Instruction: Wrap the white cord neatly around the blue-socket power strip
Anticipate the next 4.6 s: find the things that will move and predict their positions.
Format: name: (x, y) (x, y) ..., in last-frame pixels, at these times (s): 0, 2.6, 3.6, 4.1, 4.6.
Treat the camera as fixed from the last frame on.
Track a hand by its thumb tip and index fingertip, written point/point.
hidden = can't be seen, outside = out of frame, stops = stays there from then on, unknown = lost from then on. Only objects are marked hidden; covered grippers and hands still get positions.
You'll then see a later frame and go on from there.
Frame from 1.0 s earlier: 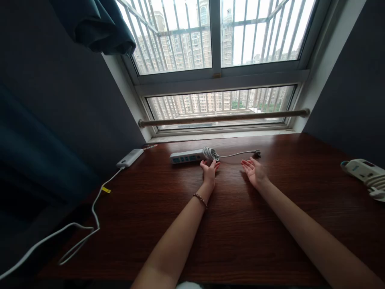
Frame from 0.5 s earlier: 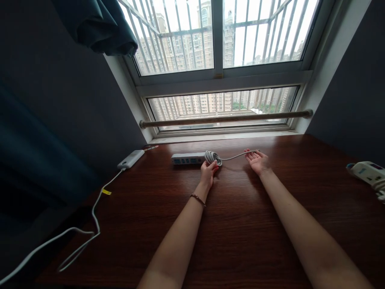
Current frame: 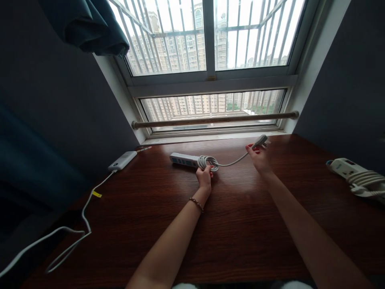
white power strip with blue sockets and white cord: (190, 161) (200, 162) stops
right hand: (248, 147)/(251, 147) (236, 172)/(231, 173) (227, 180)/(226, 184) (229, 177)/(228, 179) (225, 180)/(225, 181)

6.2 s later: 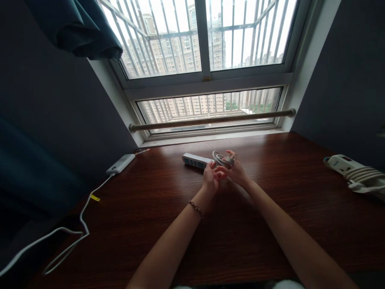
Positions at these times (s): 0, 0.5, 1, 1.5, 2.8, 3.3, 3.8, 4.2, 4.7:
white power strip with blue sockets and white cord: (200, 162) (203, 162) (201, 162) (203, 163) (208, 165) (208, 167) (208, 162) (200, 160) (163, 132)
right hand: (219, 167)/(223, 157) (236, 153)/(235, 151) (235, 155)/(234, 156) (226, 164)/(227, 153) (229, 162)/(227, 153) (224, 165)/(224, 160) (235, 156)/(231, 157) (258, 144)/(252, 143) unknown

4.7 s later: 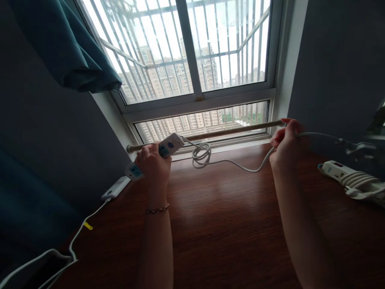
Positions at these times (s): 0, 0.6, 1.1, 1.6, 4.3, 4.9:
white power strip with blue sockets and white cord: (158, 155) (170, 146) (159, 146) (160, 146) (149, 162) (152, 163)
left hand: (167, 155)/(160, 144) (184, 149)/(168, 143) (173, 150)/(157, 145) (175, 148)/(158, 144) (164, 167)/(154, 157) (171, 167)/(159, 158)

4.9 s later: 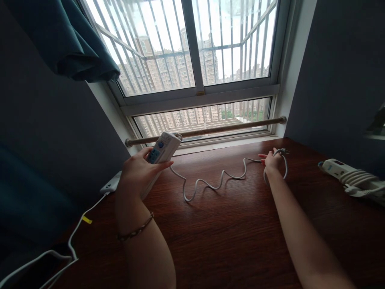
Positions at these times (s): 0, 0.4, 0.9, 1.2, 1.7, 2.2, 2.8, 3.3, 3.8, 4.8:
white power strip with blue sockets and white cord: (153, 157) (155, 157) (169, 174) (174, 174) (184, 168) (186, 157) (190, 179) (191, 153) (179, 143) (186, 137)
left hand: (173, 161)/(160, 151) (174, 162)/(163, 152) (180, 185)/(181, 168) (184, 187)/(189, 167) (198, 181)/(201, 159) (197, 168)/(195, 148) (193, 173)/(196, 174) (186, 154)/(178, 142) (193, 147)/(184, 126) (184, 141)/(182, 131)

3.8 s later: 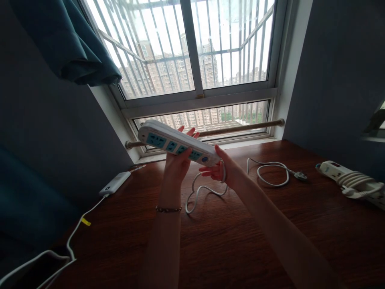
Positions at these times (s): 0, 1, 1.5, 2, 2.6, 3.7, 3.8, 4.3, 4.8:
white power strip with blue sockets and white cord: (179, 145) (185, 140) (188, 155) (173, 153) (170, 164) (189, 163) (187, 161) (186, 168) (208, 198)
left hand: (192, 150)/(183, 129) (184, 144)/(181, 134) (198, 169)/(199, 145) (187, 165)/(178, 153) (180, 154)/(171, 156) (200, 175)/(197, 154) (199, 173)/(194, 152) (198, 174)/(198, 159) unknown
right hand: (216, 144)/(202, 162) (211, 160)/(213, 144) (209, 167)/(209, 149) (199, 179)/(195, 167) (206, 157)/(206, 165) (207, 175)/(211, 177) (209, 177)/(212, 178) (211, 173)/(211, 176) (213, 183)/(207, 176)

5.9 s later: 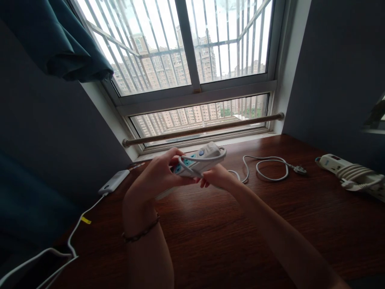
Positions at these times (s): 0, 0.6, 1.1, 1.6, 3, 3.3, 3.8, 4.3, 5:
white power strip with blue sockets and white cord: (186, 168) (194, 176) (216, 205) (209, 161) (211, 143) (190, 139) (204, 175) (207, 152) (206, 178)
left hand: (194, 180)/(188, 161) (202, 186)/(202, 182) (206, 221)/(219, 204) (217, 168)/(213, 156) (214, 155)/(210, 150) (194, 152)/(182, 145) (194, 180)/(201, 166) (202, 166)/(197, 147) (195, 187)/(202, 168)
right hand: (191, 173)/(193, 177) (207, 175)/(204, 175) (216, 189)/(208, 185) unknown

